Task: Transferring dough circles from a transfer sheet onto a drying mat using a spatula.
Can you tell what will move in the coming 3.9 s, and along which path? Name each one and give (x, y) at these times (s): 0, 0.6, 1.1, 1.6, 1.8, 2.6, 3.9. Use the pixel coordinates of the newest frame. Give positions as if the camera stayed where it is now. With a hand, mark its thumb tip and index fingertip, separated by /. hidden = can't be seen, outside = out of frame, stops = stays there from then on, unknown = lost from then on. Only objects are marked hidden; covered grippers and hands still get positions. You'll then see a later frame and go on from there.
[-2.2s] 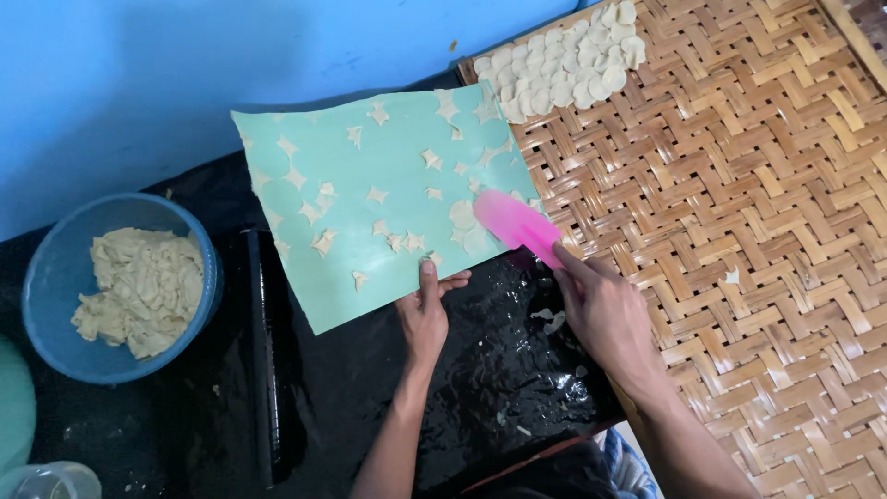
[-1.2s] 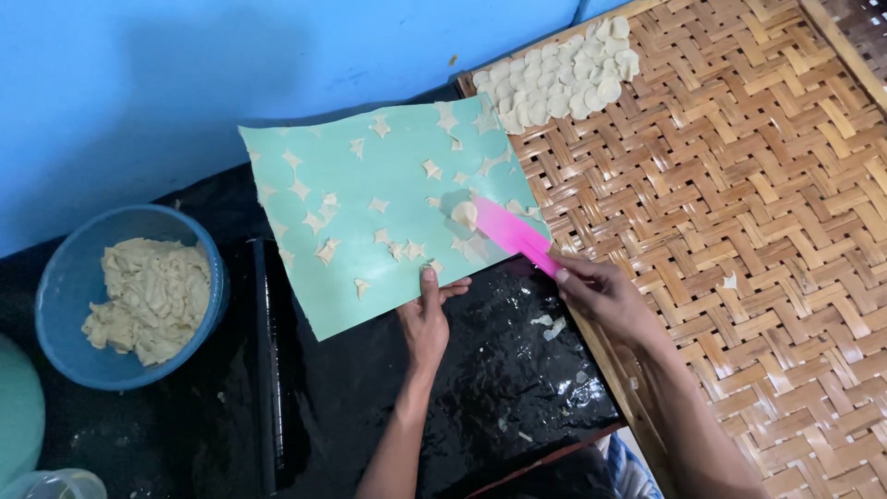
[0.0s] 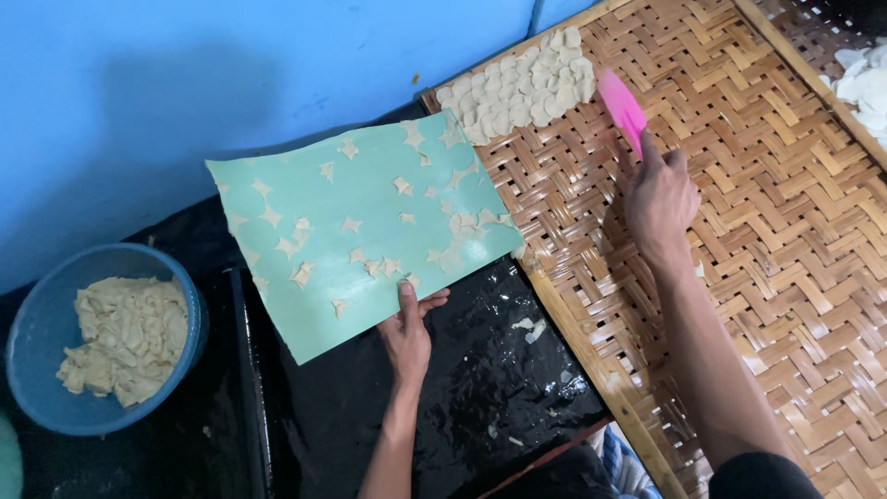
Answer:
pink spatula: (626, 114) (515, 242) (504, 211) (493, 231) (490, 223) (528, 223) (503, 239)
right hand: (632, 164)/(645, 132) (561, 289)/(552, 261) (550, 263)/(538, 227) (554, 283)/(535, 250) (542, 274)/(531, 240) (563, 277)/(560, 247) (543, 277)/(535, 252)

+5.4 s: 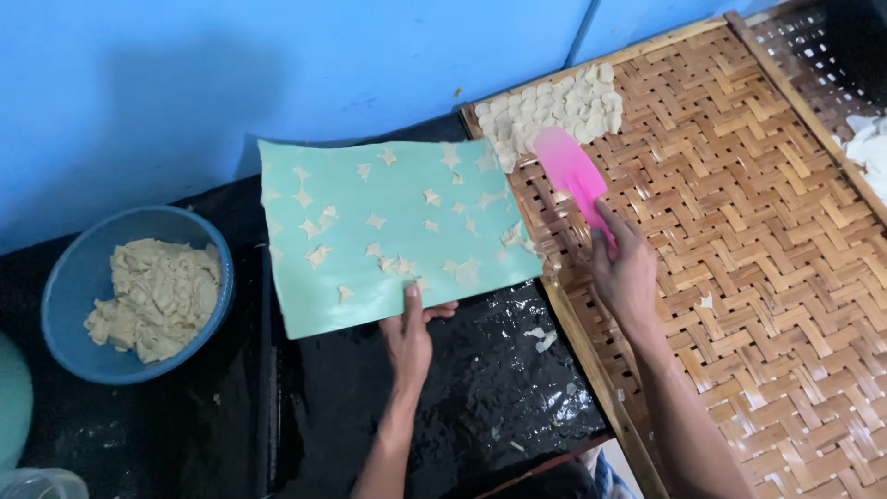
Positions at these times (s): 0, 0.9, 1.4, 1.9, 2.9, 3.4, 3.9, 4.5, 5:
green transfer sheet: (395, 233) (384, 267) (384, 267) (384, 267) (384, 267) (384, 267) (384, 267) (384, 267) (391, 272)
pink spatula: (575, 176) (453, 292) (410, 322) (416, 318) (456, 302) (453, 306) (417, 309) (441, 305) (512, 278)
left hand: (411, 286)/(429, 278) (354, 283)/(366, 281) (358, 289)/(379, 280) (391, 301)/(398, 295) (367, 303)/(366, 284) (371, 302)/(373, 296) (374, 303)/(380, 298) (340, 344)/(328, 372) (355, 392)/(373, 398)
right hand: (597, 231)/(600, 202) (496, 350)/(490, 320) (468, 377)/(450, 340) (470, 371)/(452, 334) (504, 356)/(494, 321) (497, 360)/(489, 325) (461, 356)/(452, 322) (486, 335)/(488, 344) (554, 317)/(547, 290)

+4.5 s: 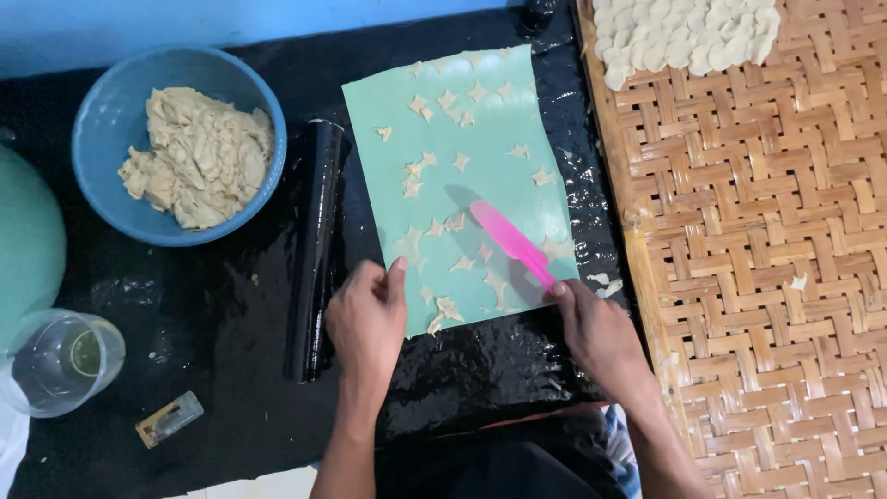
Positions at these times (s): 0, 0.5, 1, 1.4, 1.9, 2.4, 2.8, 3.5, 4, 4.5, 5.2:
pink spatula: (514, 243) (600, 230) (592, 242) (588, 286) (563, 301) (481, 273) (516, 246) (457, 299) (477, 265) (484, 261) (536, 243)
clump of dough scraps: hidden (555, 291) (555, 291) (547, 290) (528, 293) (437, 264) (447, 235) (457, 228) (451, 220) (446, 219) (448, 229)
left hand: (401, 263)/(384, 290) (401, 312)/(416, 321) (402, 303)/(418, 309) (401, 303)/(416, 309) (401, 302)/(419, 308) (411, 301)/(429, 304) (412, 302)/(428, 311) (416, 303)/(427, 312) (412, 301)/(424, 312) stops
right hand: (561, 287)/(555, 295) (640, 283)/(639, 251) (645, 296)/(639, 264) (644, 337)/(632, 303) (605, 362)/(602, 327) (526, 338)/(521, 299) (569, 305)/(562, 272) (543, 327)/(488, 290) (542, 307)/(517, 266) (545, 298)/(522, 262) (587, 285)/(585, 279)

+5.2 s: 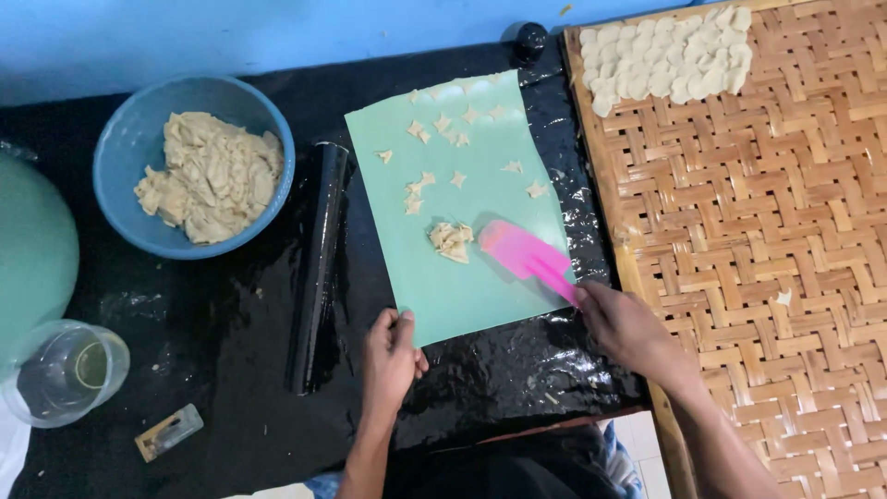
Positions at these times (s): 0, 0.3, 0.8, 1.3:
pink spatula: (529, 258) (523, 267) (511, 246) (574, 203)
right hand: (578, 297)/(576, 291) (580, 305)/(574, 291) (566, 295)/(551, 254) (607, 257)/(607, 223)

